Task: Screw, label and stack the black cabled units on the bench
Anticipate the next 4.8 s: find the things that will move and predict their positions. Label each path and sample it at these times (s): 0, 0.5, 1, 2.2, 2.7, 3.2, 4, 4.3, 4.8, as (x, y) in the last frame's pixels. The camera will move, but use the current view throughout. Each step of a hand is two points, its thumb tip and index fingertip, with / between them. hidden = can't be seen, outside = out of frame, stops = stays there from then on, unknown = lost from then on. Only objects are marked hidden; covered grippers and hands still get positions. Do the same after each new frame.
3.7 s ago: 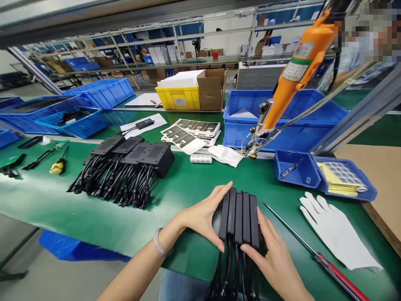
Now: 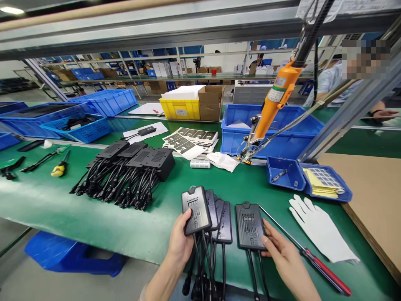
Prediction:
black cabled unit: (196, 210) (170, 200) (159, 203) (181, 218) stops
black cabled unit: (211, 211) (183, 203) (173, 212) (201, 219) stops
black cabled unit: (217, 218) (199, 214) (222, 221) stops
black cabled unit: (226, 223) (220, 221) (219, 221) (250, 228) stops
black cabled unit: (250, 227) (253, 228) (250, 225) (271, 230) (276, 230) stops
red-handled screwdriver: (303, 249) (297, 225) (310, 240) stops
white work glove: (320, 228) (320, 228) (320, 228) (320, 228) (314, 216) (277, 218) (158, 275) (162, 284) (162, 284)
left hand: (192, 209)/(195, 209) (171, 201)/(171, 199) (160, 199)/(158, 188) (191, 241)/(184, 202) (194, 237)/(193, 201) (171, 216)/(169, 206) (155, 208)/(165, 205) (172, 217)/(176, 210) (171, 217)/(176, 211)
right hand: (261, 233)/(258, 220) (303, 238)/(295, 223) (218, 240)/(217, 214) (258, 245)/(256, 219) (313, 223)/(312, 217) (284, 232)/(285, 215) (180, 270)/(168, 271) (200, 235)/(194, 223) (197, 229)/(204, 243)

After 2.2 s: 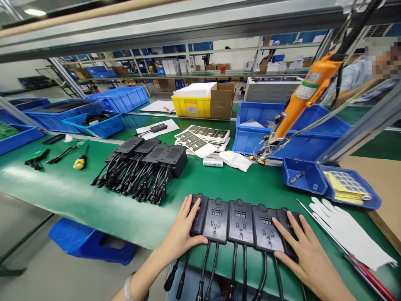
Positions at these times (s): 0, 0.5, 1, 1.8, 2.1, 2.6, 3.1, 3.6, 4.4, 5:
white work glove: (348, 232) (339, 221) (299, 221) (179, 268) (182, 276) (182, 276) (174, 269) (299, 233) (224, 238) (370, 239)
left hand: (206, 237)/(199, 198) (209, 233)/(209, 198) (188, 212)/(184, 201) (172, 203)/(180, 201) (189, 213)/(191, 206) (187, 212)/(191, 206) (182, 207)/(186, 202) (182, 209)/(183, 202) (186, 203)/(190, 195) (209, 140)/(204, 136)
right hand: (274, 247)/(273, 220) (336, 228)/(333, 222) (304, 236)/(304, 218) (198, 264)/(187, 264) (216, 232)/(209, 220) (215, 226)/(221, 240) (183, 278)/(180, 280) (265, 240)/(277, 213) (238, 234)/(221, 241) unknown

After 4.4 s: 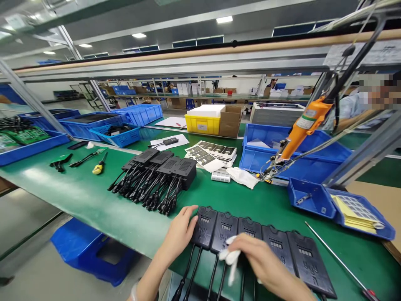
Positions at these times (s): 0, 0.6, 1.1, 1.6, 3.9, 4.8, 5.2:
white work glove: (232, 256) (384, 268) stops
white label backing sheet: hidden (201, 153) (274, 242) (240, 263) (235, 262) (240, 275) (241, 275)
black and green faceplate label: hidden hidden (275, 203) (289, 243) hidden (316, 262) (314, 263)
black and green faceplate label: hidden hidden (275, 229) (266, 259) (244, 270) stops
black and green faceplate label: hidden hidden (275, 265) (240, 276) (223, 257) (228, 258) (229, 258)
left hand: (196, 215)/(199, 207) (219, 156)/(215, 152) outside (241, 268)/(218, 246) (266, 241)/(267, 250) (273, 285)/(297, 273) (277, 290)/(298, 278)

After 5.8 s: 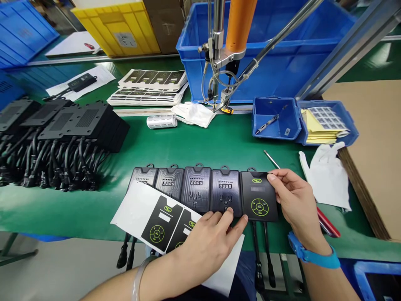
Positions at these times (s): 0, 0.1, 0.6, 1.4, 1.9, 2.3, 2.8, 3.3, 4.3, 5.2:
white label backing sheet: (177, 234) (178, 233) (177, 234) (177, 233) (177, 233) (187, 247) (181, 227) (128, 195) (142, 195) (142, 195)
black and green faceplate label: (184, 230) (185, 229) (184, 230) (185, 230) (185, 228) (187, 264) (186, 253) (207, 286) (230, 195) (229, 194)
black and green faceplate label: (162, 223) (162, 224) (162, 224) (162, 224) (162, 223) (155, 219) (141, 215) (129, 211) (126, 201) (126, 201)
left hand: (227, 232)/(246, 215) (227, 232)/(246, 215) (229, 235)/(246, 216) (229, 235)/(245, 216) (222, 233)/(245, 215) (213, 231)/(216, 196) (178, 242)/(182, 255) (132, 173)/(140, 163) (205, 232)/(211, 214) (207, 231)/(213, 213)
right hand: (269, 174)/(269, 177) (268, 175)/(268, 177) (264, 175)/(265, 176) (264, 176)/(264, 176) (271, 174)/(269, 169) (232, 247)/(230, 208) (199, 245)/(186, 247) (222, 291)/outside (233, 172)/(238, 174) (229, 173)/(234, 174)

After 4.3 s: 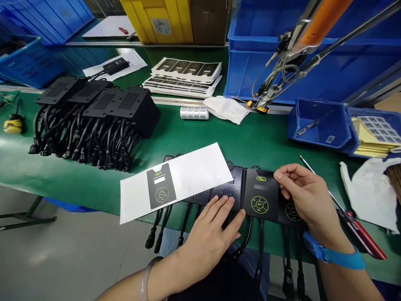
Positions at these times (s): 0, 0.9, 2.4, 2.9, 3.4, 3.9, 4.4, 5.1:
white label backing sheet: (175, 182) (175, 182) (186, 237) outside hidden hidden hidden hidden
black and green faceplate label: (161, 186) (161, 186) (181, 239) (238, 221) (288, 205) (238, 182) (242, 181) (243, 181)
left hand: (239, 228)/(244, 211) (238, 227)/(246, 211) (168, 248)/(180, 236) outside (221, 107)/(230, 95) (205, 213)/(212, 198) (212, 201)/(210, 195) (209, 201)/(210, 206)
right hand: (273, 173)/(276, 175) (268, 172)/(271, 175) (192, 246)/(147, 241) unknown

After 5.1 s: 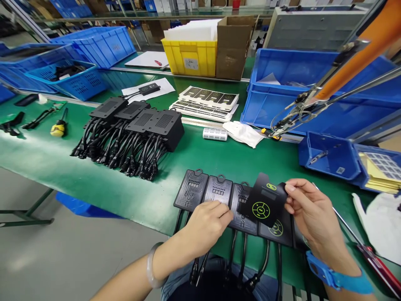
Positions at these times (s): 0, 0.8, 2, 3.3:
black and green faceplate label: (264, 201) (243, 207) stops
left hand: (230, 217)/(229, 222) (221, 240)/(226, 221) (226, 253)/(231, 223) (224, 245)/(231, 224)
right hand: (284, 184)/(288, 186) (258, 190)/(260, 192) (254, 190)/(256, 191) (254, 191)/(255, 190)

